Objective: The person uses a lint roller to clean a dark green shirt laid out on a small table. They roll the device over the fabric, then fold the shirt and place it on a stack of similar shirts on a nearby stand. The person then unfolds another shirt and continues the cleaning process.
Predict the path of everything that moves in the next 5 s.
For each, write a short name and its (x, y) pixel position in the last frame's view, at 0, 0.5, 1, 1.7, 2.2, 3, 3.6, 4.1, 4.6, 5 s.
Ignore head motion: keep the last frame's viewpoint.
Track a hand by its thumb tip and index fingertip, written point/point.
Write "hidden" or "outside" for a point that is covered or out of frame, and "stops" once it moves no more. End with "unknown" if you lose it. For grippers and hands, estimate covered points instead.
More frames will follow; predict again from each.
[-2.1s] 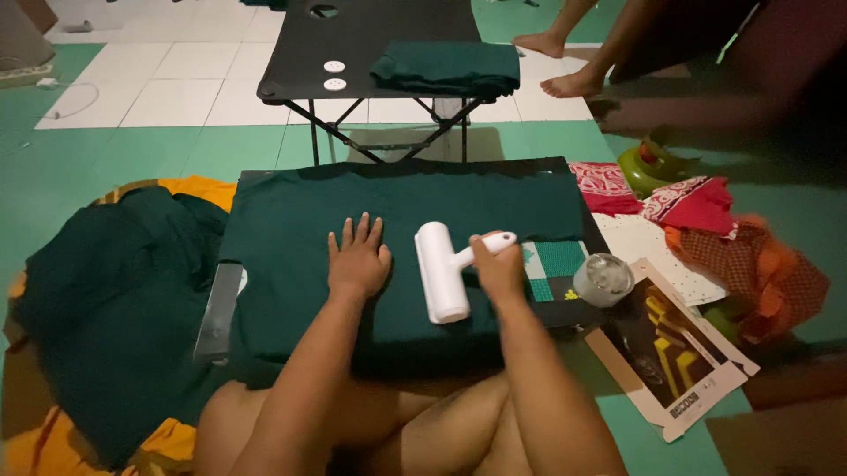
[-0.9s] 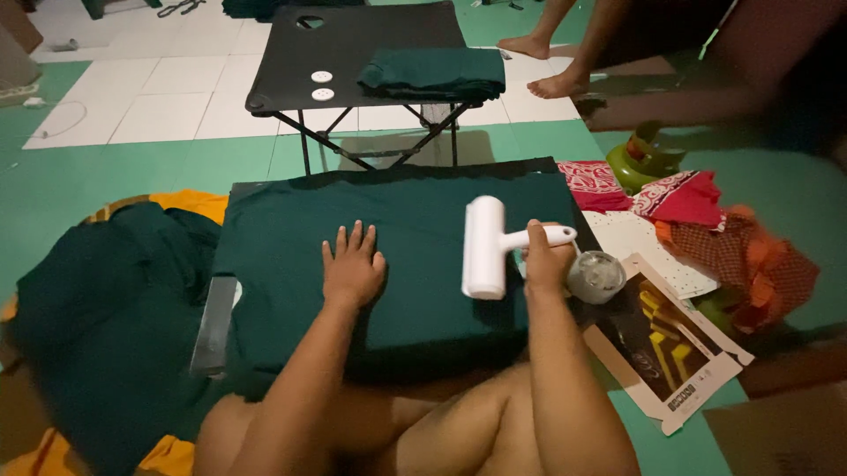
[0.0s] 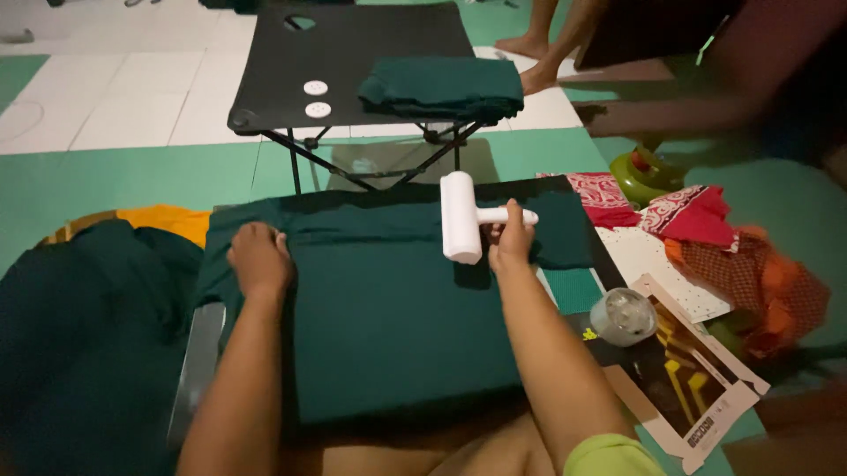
white lint roller: (464, 217) (464, 201) (457, 199) (486, 252) (493, 310) (455, 311) (505, 299) (532, 305) (466, 311) (551, 304)
dark green T-shirt: (384, 301) (387, 302) (389, 300) (387, 306) (397, 304) (393, 296) (395, 303) (400, 303) (397, 302) (404, 296)
left hand: (283, 236)/(274, 238) (282, 210)/(274, 212) (279, 203)/(273, 203) (390, 275)/(371, 250) (412, 326)/(401, 292) (429, 304)/(424, 272) (422, 316)/(413, 283) (418, 314)/(415, 283) (435, 303)/(421, 272) (419, 311)/(401, 279)
right hand: (507, 200)/(498, 210) (495, 173)/(491, 181) (488, 166)/(489, 173) (536, 230)/(524, 240) (520, 275)/(525, 284) (481, 275)/(478, 278) (539, 275)/(534, 281) (559, 278)/(560, 286) (492, 280)/(490, 286) (576, 279)/(579, 286)

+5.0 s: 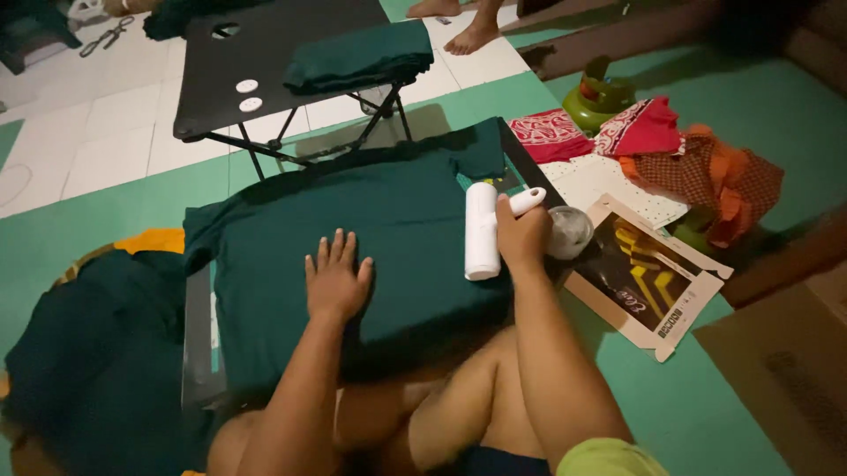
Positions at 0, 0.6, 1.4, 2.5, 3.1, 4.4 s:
white lint roller: (487, 229) (463, 240) (464, 235) (424, 191) (418, 172) (391, 257)
left hand: (371, 259)/(353, 236) (359, 262)/(347, 238) (359, 264)/(347, 239) (300, 243)/(274, 232) (273, 197)/(259, 188) (351, 263)/(337, 244)
right hand: (501, 201)/(510, 207) (478, 206)/(484, 214) (480, 205)/(488, 213) (453, 163)/(452, 174) (444, 144)/(445, 153) (404, 220)/(415, 231)

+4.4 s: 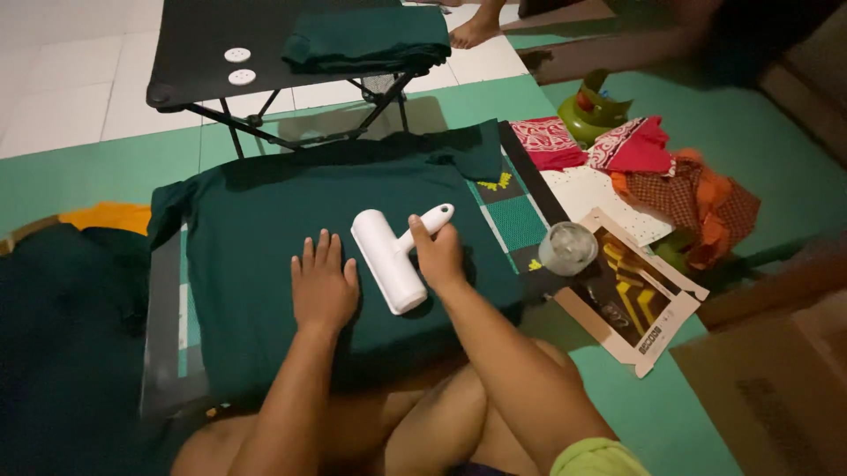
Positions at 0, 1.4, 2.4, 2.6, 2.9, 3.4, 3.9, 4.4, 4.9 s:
white lint roller: (393, 258) (462, 234) (403, 262) (427, 256) (469, 240) (456, 246) (405, 263) (429, 248) (471, 243)
right hand: (411, 219)/(420, 231) (491, 202)/(492, 213) (423, 226)/(427, 238) (447, 222)/(453, 230) (494, 204)/(500, 218) (480, 212)/(486, 222) (426, 227)/(431, 237) (457, 212)/(456, 224) (491, 207)/(498, 218)

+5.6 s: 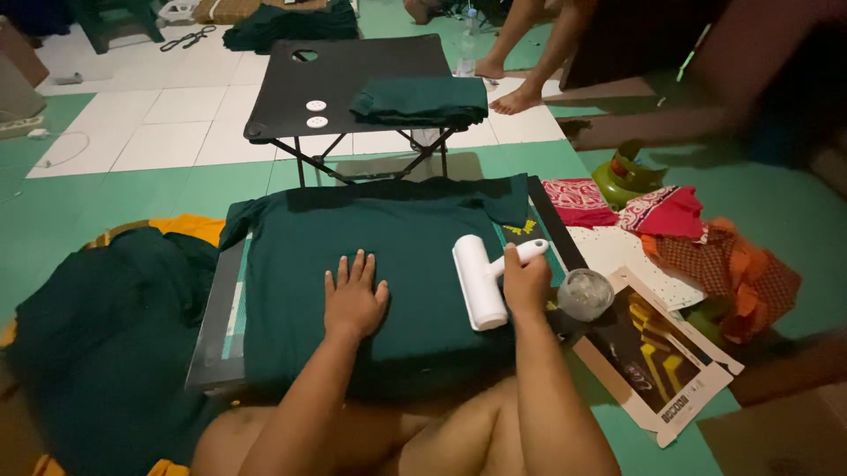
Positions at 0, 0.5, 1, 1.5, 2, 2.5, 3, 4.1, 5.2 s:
white lint roller: (484, 279) (472, 282) (449, 281) (454, 279) (455, 281) (454, 283) (452, 285) (486, 274) (457, 283)
right hand: (510, 247)/(514, 260) (495, 251)/(501, 261) (473, 252)/(479, 264) (484, 248)/(484, 260) (486, 247)/(485, 262) (484, 248)/(483, 260) (483, 250)/(482, 261) (510, 243)/(513, 256) (485, 251)/(485, 269)

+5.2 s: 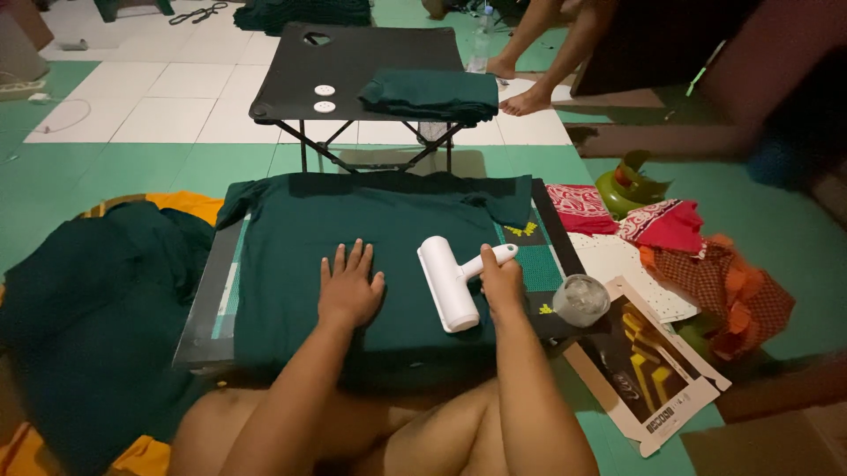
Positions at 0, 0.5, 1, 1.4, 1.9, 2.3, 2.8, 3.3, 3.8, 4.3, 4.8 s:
white lint roller: (454, 280) (454, 282) (453, 281) (429, 281) (483, 281) (426, 281) (458, 278) (462, 282) (442, 277) (442, 279) (456, 278)
right hand: (484, 251)/(482, 269) (485, 252)/(485, 266) (486, 250)/(484, 264) (461, 254)/(459, 269) (508, 248)/(513, 263) (456, 253)/(454, 269) (495, 250)/(490, 267) (491, 250)/(493, 265) (478, 250)/(476, 266) (476, 250)/(473, 263) (493, 250)/(488, 263)

